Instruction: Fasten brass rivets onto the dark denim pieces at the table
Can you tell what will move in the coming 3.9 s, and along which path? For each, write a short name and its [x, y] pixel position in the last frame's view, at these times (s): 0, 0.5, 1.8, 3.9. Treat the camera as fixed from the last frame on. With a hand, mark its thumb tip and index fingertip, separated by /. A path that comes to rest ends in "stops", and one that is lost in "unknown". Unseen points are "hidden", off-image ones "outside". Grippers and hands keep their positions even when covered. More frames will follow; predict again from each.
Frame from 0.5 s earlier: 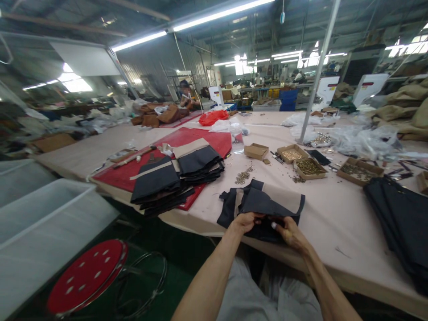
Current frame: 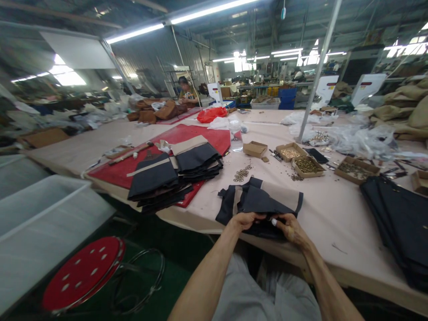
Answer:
right hand: [274, 221]/[271, 221] [275, 222]/[273, 221] [282, 228]/[278, 224] [275, 223]/[274, 225]

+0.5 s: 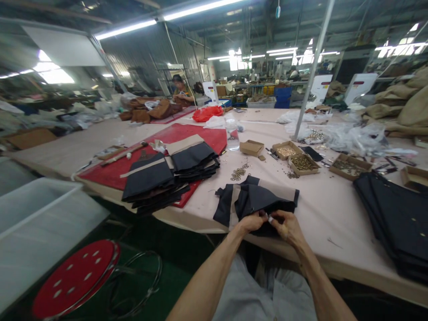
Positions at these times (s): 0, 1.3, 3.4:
right hand: [272, 219]/[271, 219] [280, 225]/[275, 222] [272, 221]/[272, 222]

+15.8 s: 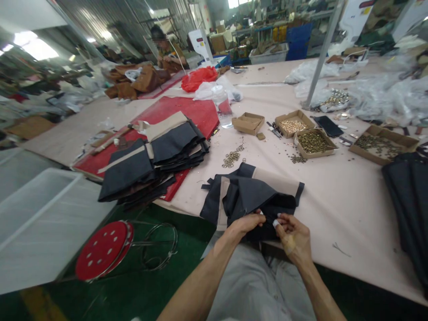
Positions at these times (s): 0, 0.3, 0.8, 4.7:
left hand: [264, 221]/[261, 222] [264, 222]/[261, 223] [263, 226]/[260, 225] [252, 212]/[254, 210]
right hand: [276, 222]/[278, 216] [275, 225]/[278, 218] [268, 231]/[273, 223] [263, 226]/[260, 219]

